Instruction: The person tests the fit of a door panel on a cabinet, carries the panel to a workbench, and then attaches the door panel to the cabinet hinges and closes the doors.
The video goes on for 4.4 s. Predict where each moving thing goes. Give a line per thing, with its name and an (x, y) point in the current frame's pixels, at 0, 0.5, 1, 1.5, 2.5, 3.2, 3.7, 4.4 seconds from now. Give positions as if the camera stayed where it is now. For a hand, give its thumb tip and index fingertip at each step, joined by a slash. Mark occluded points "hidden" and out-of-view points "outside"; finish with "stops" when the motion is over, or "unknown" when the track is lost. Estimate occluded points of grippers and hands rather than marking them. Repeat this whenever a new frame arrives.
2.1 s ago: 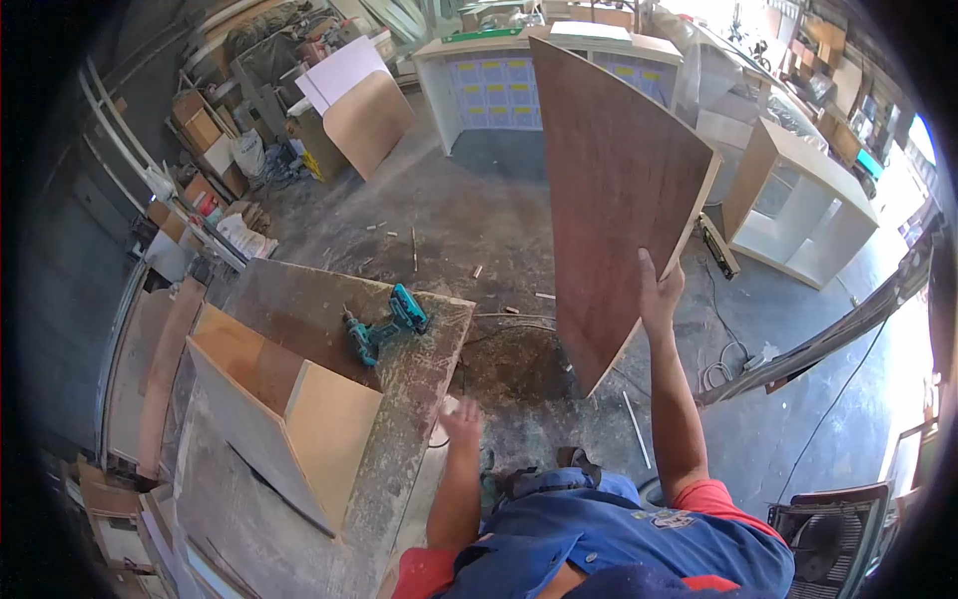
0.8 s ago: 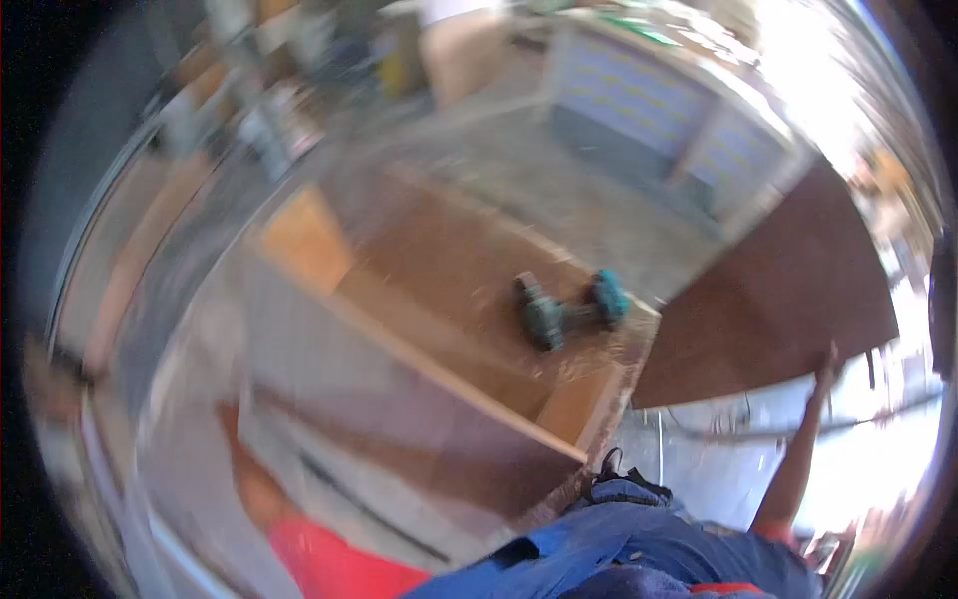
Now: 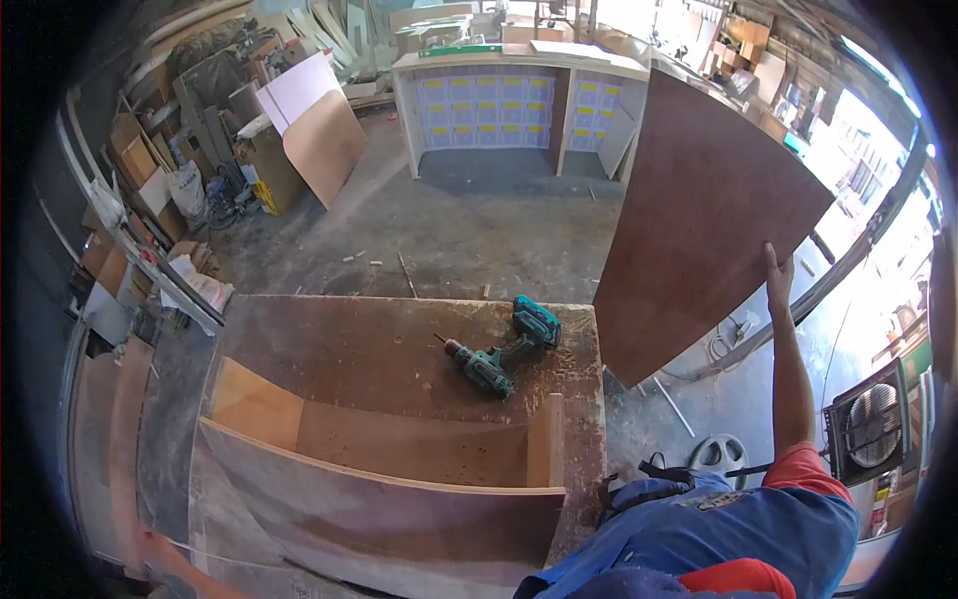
plywood door panel with white inner face and hinges: (700, 222) (727, 227) (752, 207) (803, 208) (750, 216) (878, 378) hidden hidden
right hand: (770, 240)/(773, 233) (762, 257)/(775, 240) (771, 251)/(778, 238) (780, 237)/(784, 223) (808, 266)/(810, 265) (862, 476)/(855, 471) unknown

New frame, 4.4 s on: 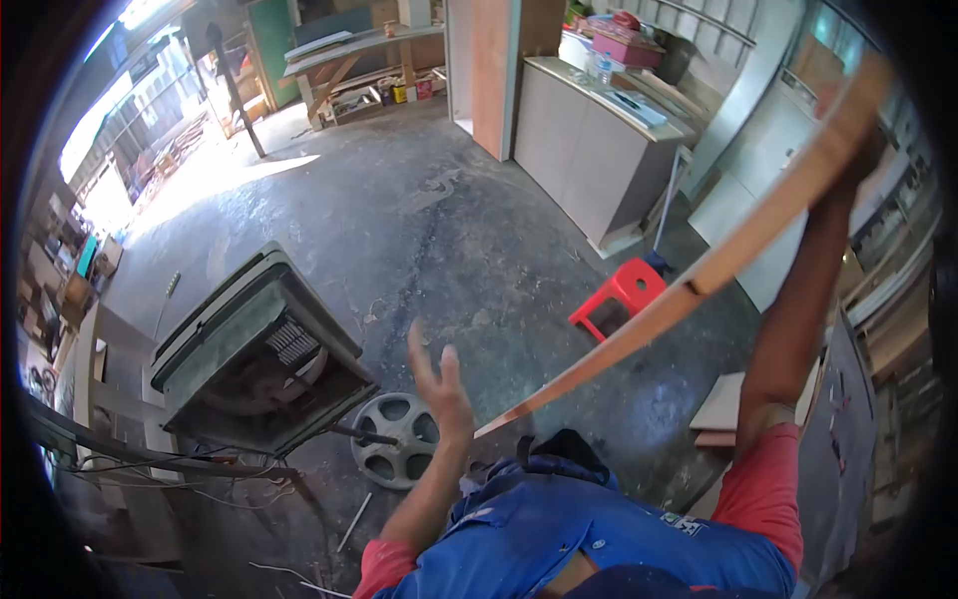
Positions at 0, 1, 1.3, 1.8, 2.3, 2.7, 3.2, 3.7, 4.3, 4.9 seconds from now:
plywood door panel with white inner face and hinges: (711, 270) (587, 79) (519, 32) (411, 25) (355, 11) (374, 9) (374, 7) (380, 13) (390, 36) (375, 43)
left hand: (451, 346)/(415, 321) (482, 143)/(495, 149) (425, 71)/(436, 71) (364, 52)/(363, 56) (311, 20)/(311, 24) (349, 29)/(341, 29) (347, 33)/(345, 34) (372, 47)/(369, 46) (389, 60)/(386, 59) (383, 63)/(381, 62)
right hand: (842, 82)/(840, 78) (754, 100)/(756, 100) (574, 130)/(575, 127) (446, 6)/outside (404, 42)/(409, 42) (414, 25)/(408, 29) (404, 25)/(400, 31) (417, 25)/(415, 30) (429, 51)/(429, 56) (426, 84)/(427, 87)

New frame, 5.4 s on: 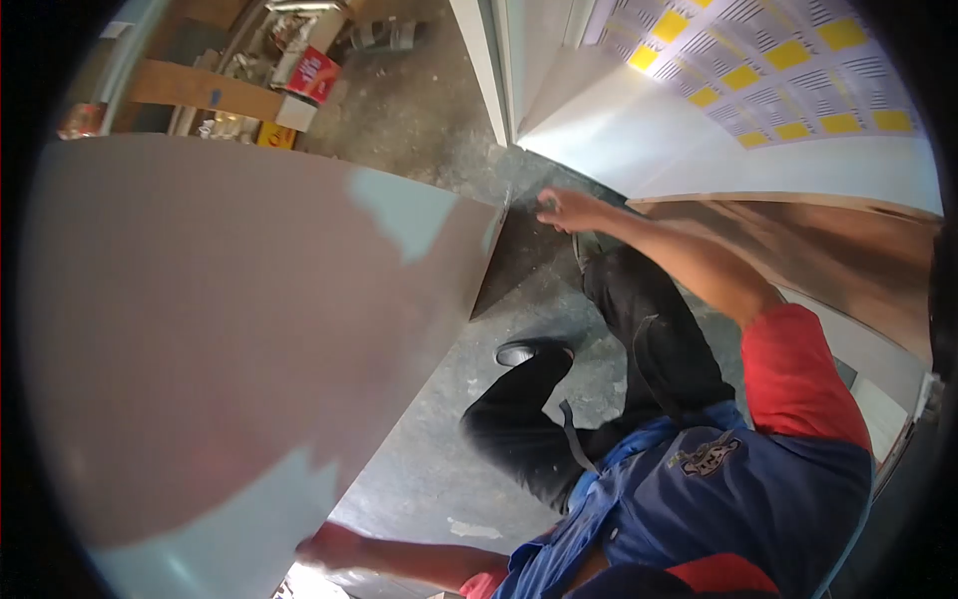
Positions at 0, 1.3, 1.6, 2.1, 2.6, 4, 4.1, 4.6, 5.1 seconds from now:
plywood door panel with white inner face and hinges: (247, 329) (442, 221) (454, 206) (438, 200) (452, 188) (297, 165) (283, 180) (143, 175) hidden
left hand: (297, 520)/(291, 531) (363, 441)/(345, 425) (374, 423)/(353, 416) (341, 428)/(323, 427) (348, 417)/(336, 414) (371, 359)/(332, 350) (374, 354)/(332, 343) (371, 343)/(335, 332) (376, 331)/(361, 331)
right hand: (539, 219)/(543, 201) (529, 151)/(532, 122) (530, 141)/(534, 114) (524, 142)/(529, 117) (524, 140)/(531, 116) (563, 84)/(564, 63) (599, 45)/(591, 23) unknown

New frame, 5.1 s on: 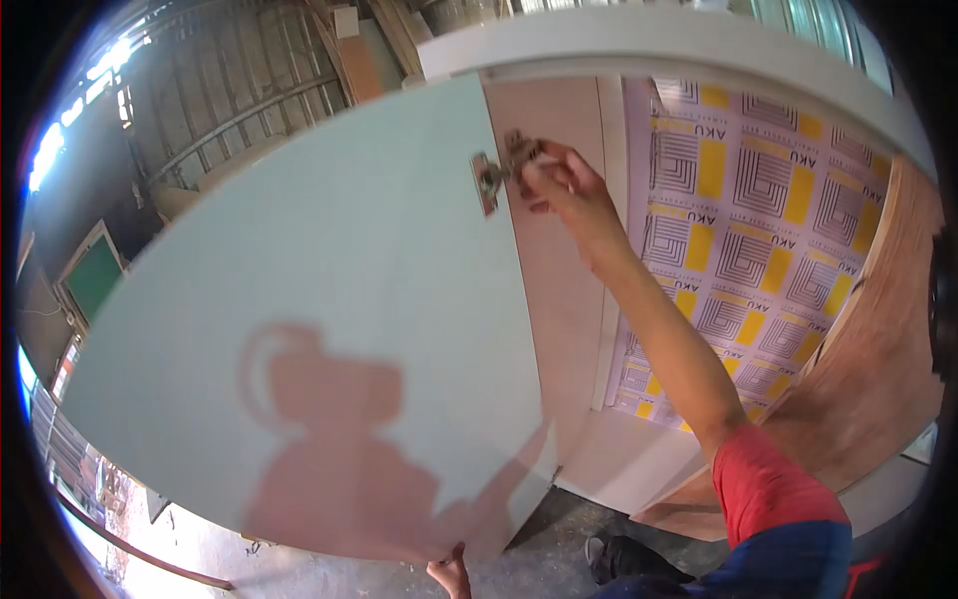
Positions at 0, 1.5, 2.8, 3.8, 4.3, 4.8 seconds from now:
plywood door panel with white inner face and hinges: (344, 337) (404, 381) (398, 377) (404, 368) (357, 396) (311, 445)
left hand: (460, 540)/(452, 539) (474, 549)/(455, 544) (479, 551)/(458, 548) (479, 548)/(456, 544) stops
right hand: (531, 162)/(537, 145) (539, 152)/(542, 142) (519, 166)/(546, 149) (536, 150)/(546, 138) (605, 112)/(594, 118) (803, 2)/(821, 10)

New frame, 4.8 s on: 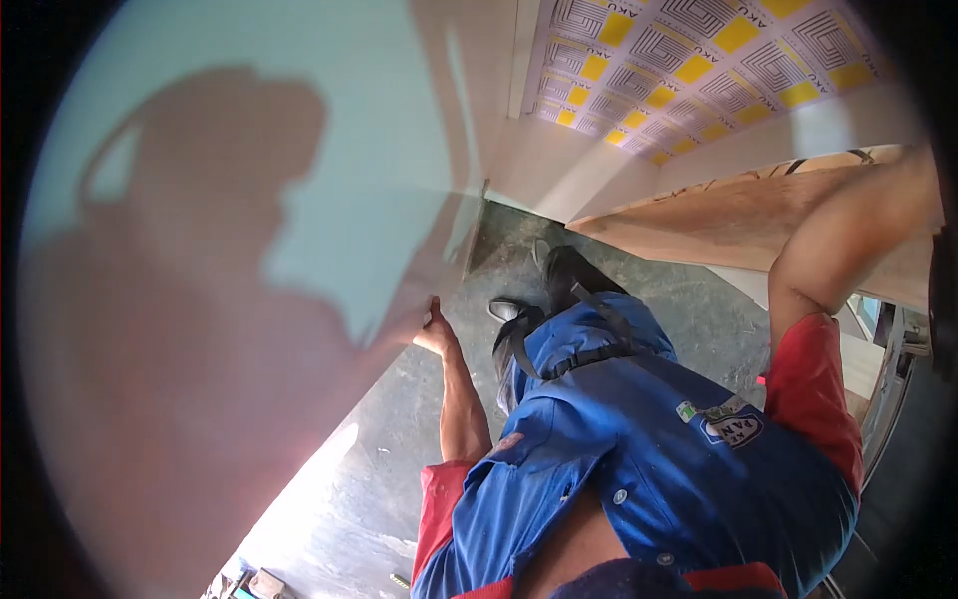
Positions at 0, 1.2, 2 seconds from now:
plywood door panel with white inner face and hinges: (247, 285) (315, 238) (554, 33)
left hand: (431, 295)/(416, 297) (567, 311)/(569, 300) (682, 216)/(661, 193)

